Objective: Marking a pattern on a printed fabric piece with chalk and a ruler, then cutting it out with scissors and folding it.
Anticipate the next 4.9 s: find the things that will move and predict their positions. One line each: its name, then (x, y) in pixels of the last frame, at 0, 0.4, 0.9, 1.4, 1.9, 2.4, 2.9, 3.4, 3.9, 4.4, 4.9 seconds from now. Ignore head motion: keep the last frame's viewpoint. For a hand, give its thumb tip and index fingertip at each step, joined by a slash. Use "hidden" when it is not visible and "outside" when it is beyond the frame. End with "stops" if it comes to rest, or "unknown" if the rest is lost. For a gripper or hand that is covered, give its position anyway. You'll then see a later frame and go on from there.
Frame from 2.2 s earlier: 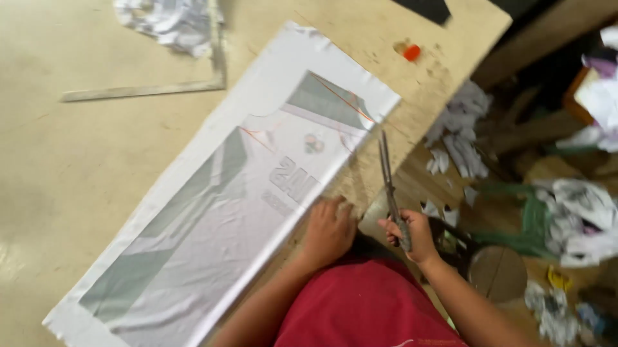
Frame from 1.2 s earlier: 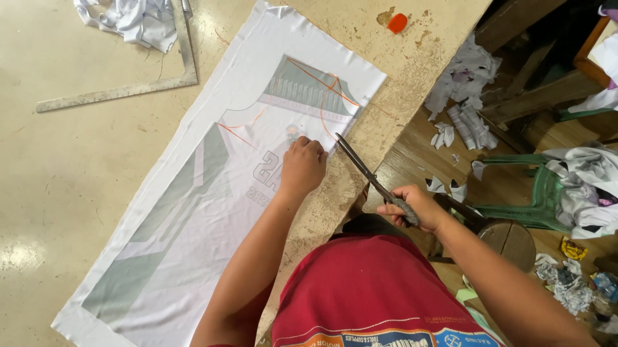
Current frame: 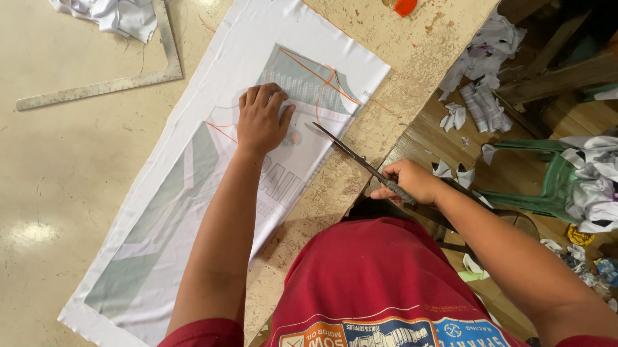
large dark metal scissors: (363, 163) (363, 162) (363, 162) (360, 165) (353, 168) (345, 172) (326, 148) (309, 146) (300, 135) (305, 122) (466, 204)
right hand: (373, 198)/(387, 194) (374, 196)/(387, 192) (373, 199)/(387, 195) (367, 202)/(380, 199) (355, 205)/(368, 204) (338, 208)/(354, 210) (326, 191)/(332, 193) (289, 177)/(304, 190) (278, 152)/(290, 170) (283, 134)/(292, 153) (448, 190)/(450, 203)

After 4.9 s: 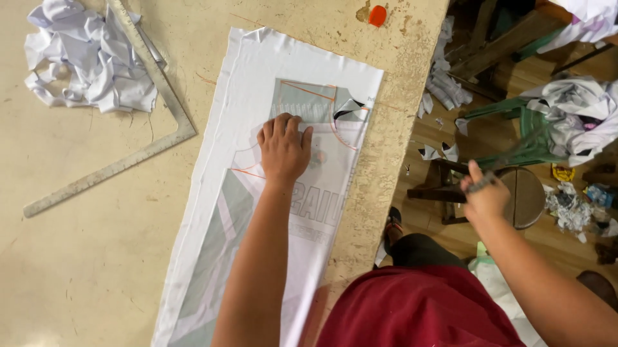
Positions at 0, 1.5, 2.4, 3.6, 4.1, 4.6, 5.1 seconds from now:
large dark metal scissors: (494, 170) (398, 35) (368, 22) (362, 23) stops
orange tailor's chalk: (378, 15) (378, 15) (378, 15) (388, 34) (364, 94) (361, 96) (357, 86)
left hand: (308, 130)/(299, 122) (371, 194)/(347, 197) (360, 190)/(341, 193) (399, 119)/(377, 112) stops
right hand: (470, 164)/(476, 174) (415, 74)/(417, 70) (384, 53)/(397, 45) (394, 45)/(385, 24) (368, 92)/(355, 87) (364, 93)/(353, 89) (359, 85)/(352, 77)

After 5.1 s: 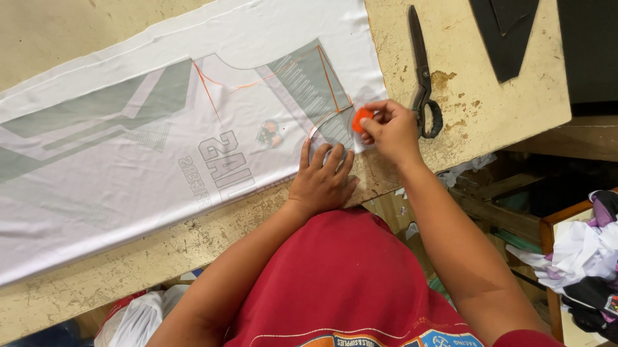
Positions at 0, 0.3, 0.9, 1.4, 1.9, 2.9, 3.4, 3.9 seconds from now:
orange tailor's chalk: (362, 120) (385, 92) (465, 94) (463, 90) (465, 89) (358, 137) (366, 105) (367, 102)
left hand: (358, 178)/(351, 152) (356, 179)/(350, 153) (355, 180)/(348, 155) (356, 177)/(347, 151) (364, 146)/(334, 101) (356, 153)/(335, 107) stops
right hand: (363, 120)/(366, 108) (388, 92)/(398, 85) (459, 96)/(469, 102) (445, 97)/(471, 87) (453, 99)/(478, 82) (360, 140)/(358, 125) (366, 104)/(370, 94) (368, 101)/(374, 96)

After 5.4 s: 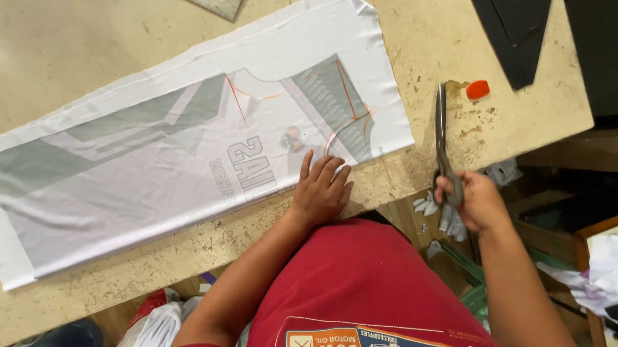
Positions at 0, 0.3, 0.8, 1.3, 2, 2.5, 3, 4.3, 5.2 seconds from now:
large dark metal scissors: (442, 154) (411, 223) (379, 185) (371, 175) (370, 176) (366, 172) (357, 174) (379, 157) (384, 129)
left hand: (351, 181)/(349, 167) (353, 186)/(352, 165) (355, 187)/(351, 163) (356, 188)/(351, 162) (356, 186)/(350, 160) (354, 186)/(350, 160) (330, 172)/(339, 154) (351, 191)/(342, 156) (360, 188)/(348, 158)
right hand: (435, 178)/(444, 179) (408, 262)/(415, 259) (371, 221)/(381, 221) (356, 217)/(376, 220) (354, 215)/(375, 219) (350, 210)/(369, 216) (334, 205)/(346, 214) (374, 186)/(381, 195) (384, 162)/(400, 162)

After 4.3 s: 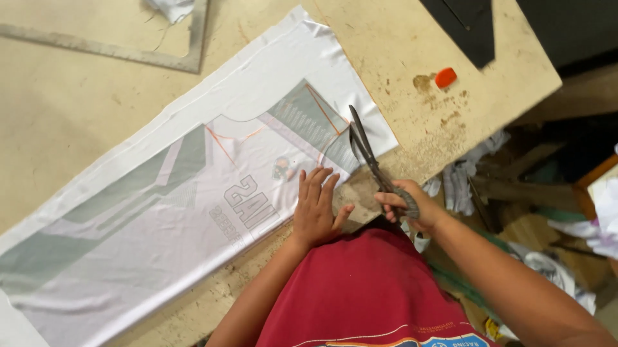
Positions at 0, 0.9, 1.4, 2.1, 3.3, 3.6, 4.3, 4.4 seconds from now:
large dark metal scissors: (373, 164) (371, 137) (357, 122) (450, 138) (336, 50) (339, 50) (317, 76) (316, 76)
left hand: (354, 206)/(338, 175) (362, 199)/(343, 174) (361, 198)/(343, 175) (363, 184)/(345, 174) (374, 141)/(341, 127) stops
right hand: (375, 194)/(384, 200) (379, 169)/(394, 166) (365, 152)/(381, 149) (490, 155)/(493, 119) (378, 40)/(370, 22) (378, 42)/(369, 25) (361, 72)/(350, 38) (361, 71)/(352, 42)

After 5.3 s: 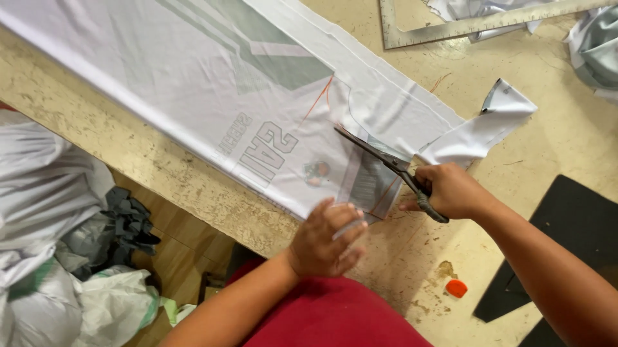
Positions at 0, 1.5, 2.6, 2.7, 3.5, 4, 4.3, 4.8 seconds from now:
large dark metal scissors: (392, 164) (331, 170) (312, 134) (312, 136) (367, 95) (352, 80) (334, 73) (306, 51)
left hand: (363, 252)/(368, 224) (311, 118)/(321, 69) (307, 109)/(319, 64) (306, 109)/(318, 64) (299, 111)/(298, 80) (299, 110)/(296, 79) (295, 108)/(298, 77) (292, 105)/(288, 87)
right hand: (401, 215)/(428, 197) (304, 211)/(330, 220) (273, 157)/(293, 179) (274, 159)/(292, 177) (377, 137)/(394, 129) (363, 123)/(389, 113) (349, 120)/(366, 109) (318, 100)/(342, 90)

